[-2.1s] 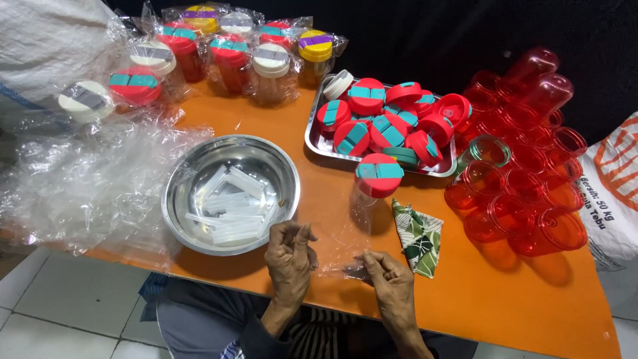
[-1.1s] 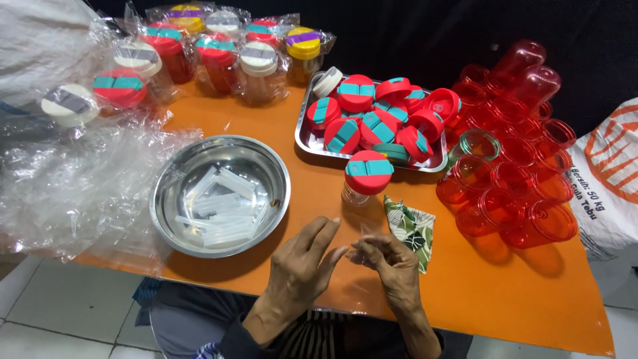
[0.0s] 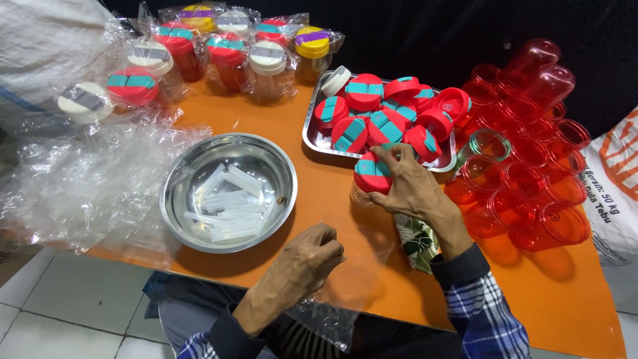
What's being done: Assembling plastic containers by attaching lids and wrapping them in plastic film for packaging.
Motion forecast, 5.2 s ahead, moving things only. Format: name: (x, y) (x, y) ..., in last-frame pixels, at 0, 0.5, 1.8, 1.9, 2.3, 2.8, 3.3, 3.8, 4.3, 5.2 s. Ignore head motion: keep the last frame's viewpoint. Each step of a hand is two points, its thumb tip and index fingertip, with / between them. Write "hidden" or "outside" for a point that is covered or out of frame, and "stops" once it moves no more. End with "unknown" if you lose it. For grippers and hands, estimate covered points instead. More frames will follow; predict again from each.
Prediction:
clear container with red and teal lid: (372, 179) (391, 178) (355, 199) (354, 201) (354, 198) (352, 197) (344, 217) (343, 224) (349, 228) (348, 224)
clear plastic bag: (344, 279) (332, 280) (341, 263) (346, 256) (347, 245) (347, 236) (345, 237) stops
left hand: (341, 250)/(329, 257) (343, 240)/(330, 240) (365, 236)/(328, 175) (369, 234)/(326, 171) (368, 221)/(318, 166) (362, 242)/(337, 182) (358, 246)/(333, 187) (356, 252)/(327, 189) (326, 210)/(320, 219) (320, 216)/(319, 222)
right hand: (366, 196)/(372, 147) (388, 177)/(411, 151) (340, 211)/(362, 169) (338, 215)/(361, 169) (338, 214)/(353, 160) (336, 204)/(354, 155) (369, 192)/(369, 187) (368, 207)/(365, 207) (379, 220)/(380, 231) (379, 216)/(381, 226)

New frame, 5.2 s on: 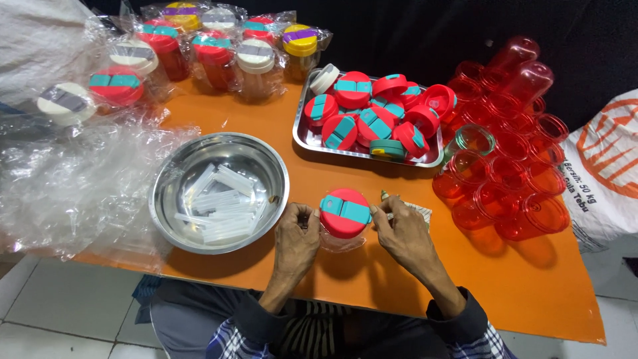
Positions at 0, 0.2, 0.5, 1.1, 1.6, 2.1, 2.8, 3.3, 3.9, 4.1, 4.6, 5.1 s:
clear plastic bag: (343, 235) (342, 236) (342, 236) (344, 234) (335, 232) (329, 235) (346, 234) (345, 236) (345, 236) (346, 235) (338, 234) (339, 234)
left hand: (315, 211)/(315, 217) (317, 213)/(315, 218) (314, 215)/(313, 219) (316, 213)/(314, 218) (315, 214)/(316, 219) (311, 209)/(310, 213) (354, 236)/(342, 213) (349, 237)/(339, 217) (346, 241)/(341, 215) (350, 245)/(343, 214) (315, 222)/(321, 219) (316, 221)/(323, 211)
right hand: (374, 209)/(375, 219) (374, 213)/(371, 222) (375, 212)/(372, 219) (379, 211)/(378, 217) (323, 234)/(325, 209) (336, 238)/(330, 203) (360, 210)/(363, 221) (356, 190)/(362, 204) (368, 202)/(374, 213) (360, 204)/(373, 213) (364, 232)/(357, 198) (383, 218)/(373, 216)

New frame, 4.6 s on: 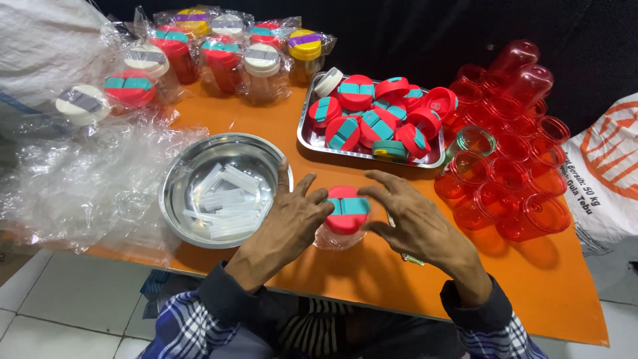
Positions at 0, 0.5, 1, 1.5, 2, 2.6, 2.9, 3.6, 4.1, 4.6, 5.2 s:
clear plastic bag: (340, 229) (341, 230) (344, 229) (344, 229) (349, 220) stops
left hand: (318, 218)/(324, 215) (319, 217)/(326, 207) (321, 205)/(327, 200) (321, 207)/(322, 199) (349, 246)/(322, 177) (353, 221)/(344, 188) (345, 214)/(340, 190) (329, 208)/(330, 203) (307, 184)/(328, 206) (328, 217)/(319, 201) (324, 223)/(313, 211)
right hand: (366, 228)/(359, 194) (385, 215)/(375, 214) (392, 212)/(384, 212) (408, 217)/(400, 205) (385, 258)/(395, 166) (361, 229)/(369, 181) (367, 224)/(368, 191) (381, 216)/(375, 206) (390, 224)/(379, 224) (378, 225)/(386, 202) (371, 229)/(371, 212)

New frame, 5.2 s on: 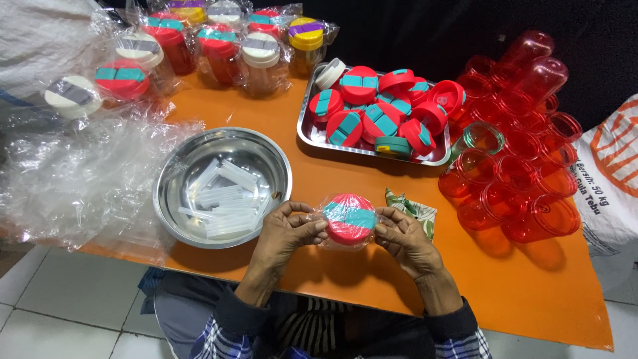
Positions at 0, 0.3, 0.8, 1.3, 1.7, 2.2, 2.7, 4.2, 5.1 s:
clear container with red and teal lid: (349, 221) (349, 223) (348, 223) (350, 221) (346, 230) (343, 233) (338, 234) (339, 233) (342, 230)
clear plastic bag: (349, 221) (348, 223) (346, 223) (349, 221) (346, 228) (342, 234) (338, 234) (339, 233) (342, 230)
left hand: (323, 223)/(313, 210) (324, 221)/(307, 209) (321, 246)/(339, 217) (367, 258)/(338, 220) (358, 257)/(337, 213) (324, 246)/(328, 203) (331, 230)/(320, 211) (356, 252)/(322, 215) (358, 244)/(324, 202)
right hand: (372, 230)/(372, 211) (369, 236)/(367, 197) (373, 234)/(368, 203) (373, 238)/(371, 208) (380, 264)/(384, 207) (344, 261)/(330, 210) (329, 259)/(352, 207) (335, 252)/(362, 213) (344, 248)/(362, 211)

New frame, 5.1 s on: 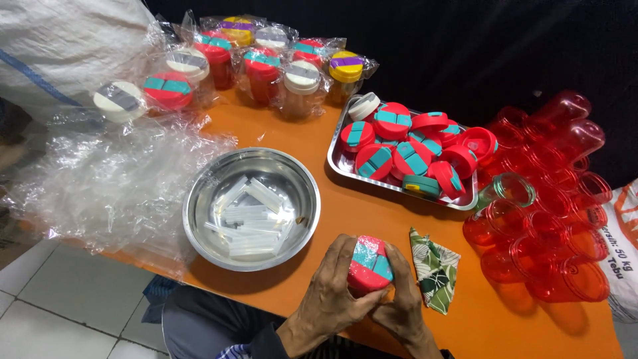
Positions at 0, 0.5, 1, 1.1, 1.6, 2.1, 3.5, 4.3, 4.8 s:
clear container with red and teal lid: (369, 268) (355, 150) (318, 106) (319, 105) (328, 101) stops
clear plastic bag: (369, 268) (355, 151) (318, 108) (319, 106) (328, 103) stops
left hand: (387, 287)/(356, 239) (373, 178)/(349, 117) (307, 83)/(310, 82) (307, 85)/(313, 83) (320, 91)/(322, 79) (318, 101)/(308, 75) (319, 122)/(306, 83) (374, 198)/(378, 184) (414, 272)/(416, 262)
right hand: (365, 285)/(391, 251) (340, 171)/(379, 128) (299, 118)/(326, 87) (304, 118)/(330, 88) (314, 110)/(338, 85) (324, 111)/(340, 79) (332, 119)/(359, 61) (377, 186)/(376, 176) (419, 263)/(419, 263)

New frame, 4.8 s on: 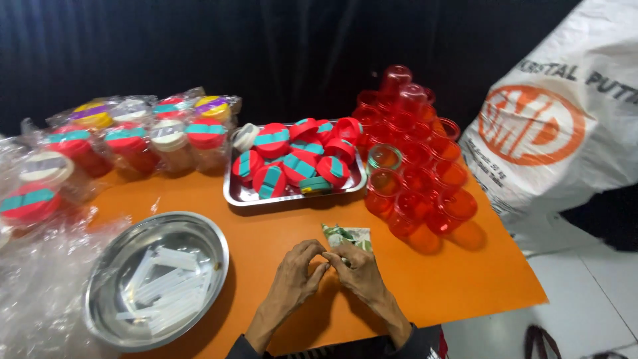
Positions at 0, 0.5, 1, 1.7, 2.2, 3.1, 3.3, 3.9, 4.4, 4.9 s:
translucent red cup: (408, 214) (408, 214) (406, 227) (289, 231) (285, 241) (279, 241) (274, 245) (283, 242) stops
green leaf-patterned cloth: (349, 240) (349, 240) (349, 240) (341, 245) (325, 252) (290, 265) hidden hidden hidden hidden
left hand: (326, 265)/(324, 255) (373, 242)/(375, 220) (397, 261)/(386, 215) (257, 228)/(282, 218) (247, 228)/(280, 218) (246, 225)/(267, 222) (244, 224)/(264, 226) (258, 225)/(269, 221) (252, 225)/(264, 221) (247, 226)/(259, 224)
right hand: (324, 256)/(328, 255) (389, 221)/(433, 204) (393, 234)/(410, 233) (329, 263)/(349, 229) (314, 284)/(314, 251) (268, 272)/(268, 241) (257, 284)/(254, 246) (260, 285)/(265, 235) (277, 283)/(275, 255) (280, 279)/(280, 253)

